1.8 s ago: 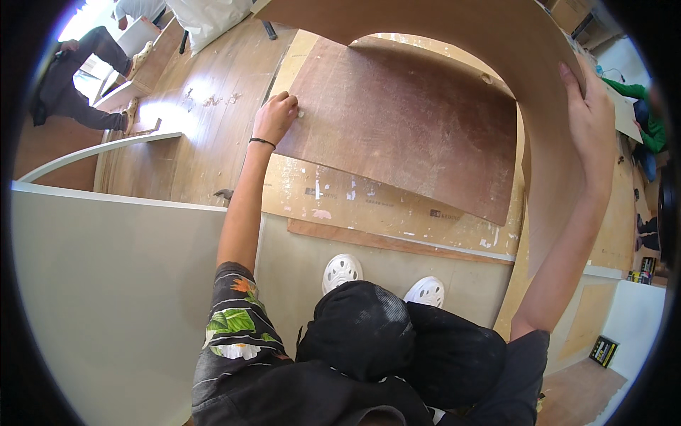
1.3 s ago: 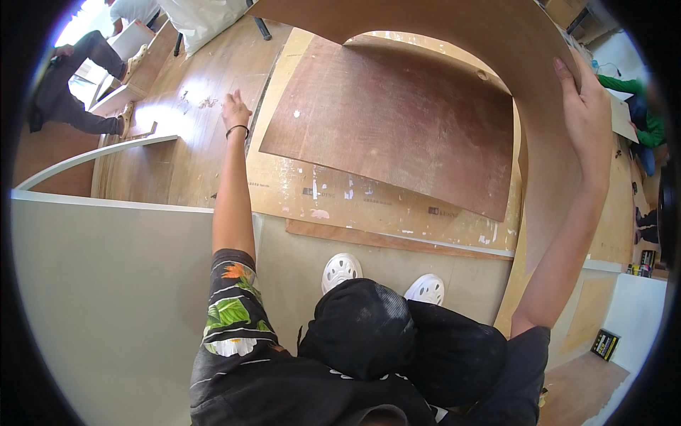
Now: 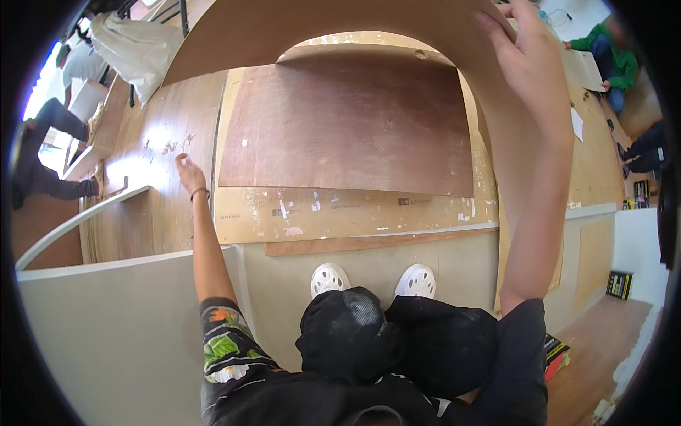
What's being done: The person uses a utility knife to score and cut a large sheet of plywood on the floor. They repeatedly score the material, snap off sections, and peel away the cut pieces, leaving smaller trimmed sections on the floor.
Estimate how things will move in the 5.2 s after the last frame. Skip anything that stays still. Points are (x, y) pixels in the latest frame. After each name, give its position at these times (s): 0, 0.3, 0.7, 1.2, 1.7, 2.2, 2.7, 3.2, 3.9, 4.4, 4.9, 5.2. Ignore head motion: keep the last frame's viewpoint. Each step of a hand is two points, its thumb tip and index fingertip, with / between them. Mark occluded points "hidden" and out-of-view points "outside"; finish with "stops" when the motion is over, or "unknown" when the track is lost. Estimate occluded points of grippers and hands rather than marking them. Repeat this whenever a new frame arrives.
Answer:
thin flexible plywood sheet: (452, 27) (479, 35) (567, 101) (598, 141) (596, 146) (600, 173) (587, 231) (579, 245) (585, 242) (577, 233) stops
left hand: (191, 154)/(187, 150) (192, 171)/(189, 166) (221, 162)/(221, 157) (244, 183)/(228, 169) (238, 191)/(222, 170) (224, 130)/(221, 122) (403, 53)/(401, 46) (411, 46)/(406, 48) (304, 52)/(300, 50) (266, 89)/(267, 87) (281, 91)/(278, 90) (281, 91)/(277, 90)
right hand: (487, 18)/(480, 2) (512, 15)/outside unknown

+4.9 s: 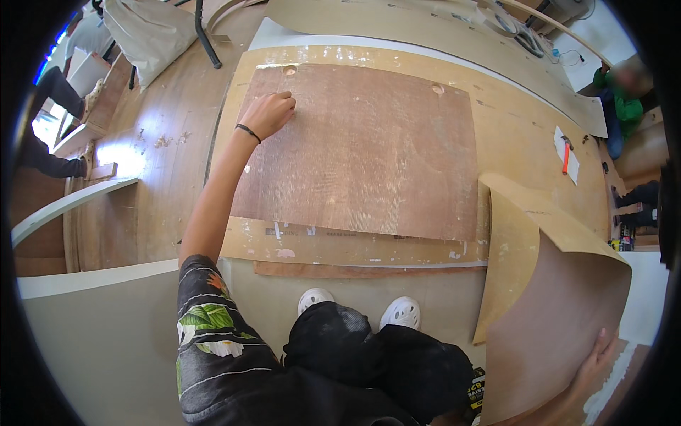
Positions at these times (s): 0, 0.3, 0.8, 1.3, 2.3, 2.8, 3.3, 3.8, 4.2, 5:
thin flexible plywood sheet: (559, 288) (559, 285) (558, 288) (559, 286) (559, 296) (568, 308) (583, 297) (587, 266) (594, 269) (650, 137)
left hand: (291, 110)/(287, 109) (290, 111)/(287, 108) (202, 104)/(197, 102) (256, 93)/(240, 105) (246, 96)/(240, 102) (203, 117)/(198, 117) (437, 158)/(436, 151) (564, 178)/(555, 180) (560, 189)/(550, 191) unknown
right hand: (607, 331)/(615, 326) (607, 332)/(616, 324) (602, 335)/(611, 328) (604, 330)/(613, 322) (597, 342)/(606, 335) (598, 334)/(609, 322) (616, 338)/(622, 330) (593, 333)/(599, 323) (597, 346)/(604, 334) (578, 273)/(581, 253)

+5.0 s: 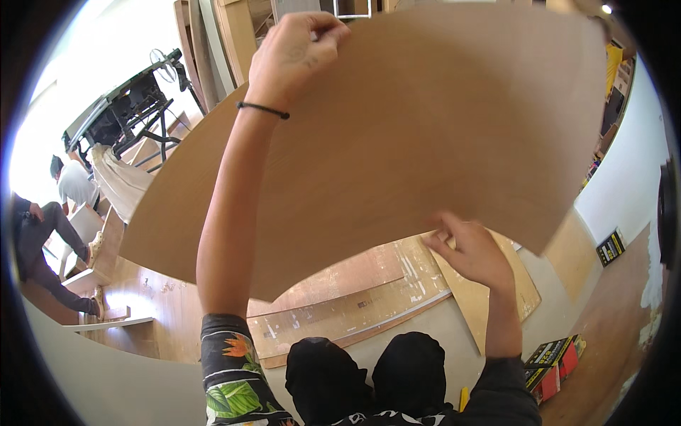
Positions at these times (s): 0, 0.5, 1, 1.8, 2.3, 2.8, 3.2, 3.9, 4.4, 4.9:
thin flexible plywood sheet: (372, 138) (346, 161) (354, 247) (360, 255) (367, 256) (363, 277) (364, 266) (360, 234) stops
left hand: (342, 32)/(340, 37) (333, 81)/(333, 77) (356, 183)/(356, 181) (356, 219)/(355, 218) (364, 233)/(365, 229) (357, 259)/(355, 255) (358, 235)/(354, 233) (347, 203)/(346, 201) (347, 199)/(344, 198) (345, 203)/(341, 204)
right hand: (433, 237)/(438, 225) (370, 74)/(367, 69) (393, 185)/(381, 177) (386, 217)/(383, 210) (400, 233)/(391, 226) (394, 256)/(385, 250) (396, 236)/(395, 226) (392, 194)/(377, 192) (382, 197)/(376, 192) (379, 197)/(379, 191)

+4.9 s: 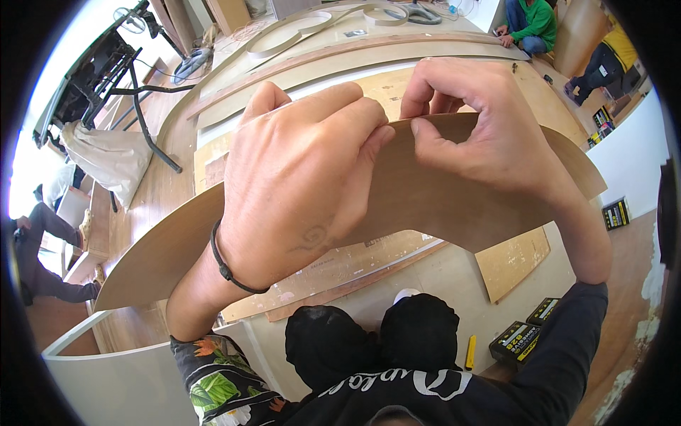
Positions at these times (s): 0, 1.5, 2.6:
thin flexible plywood sheet: (388, 186) (447, 281) (599, 252)
left hand: (367, 134)/(361, 136) outside/(117, 382) (226, 315)/(225, 301)
right hand: (422, 126)/(424, 116) (453, 300)/(465, 286) (502, 342)/(520, 320)

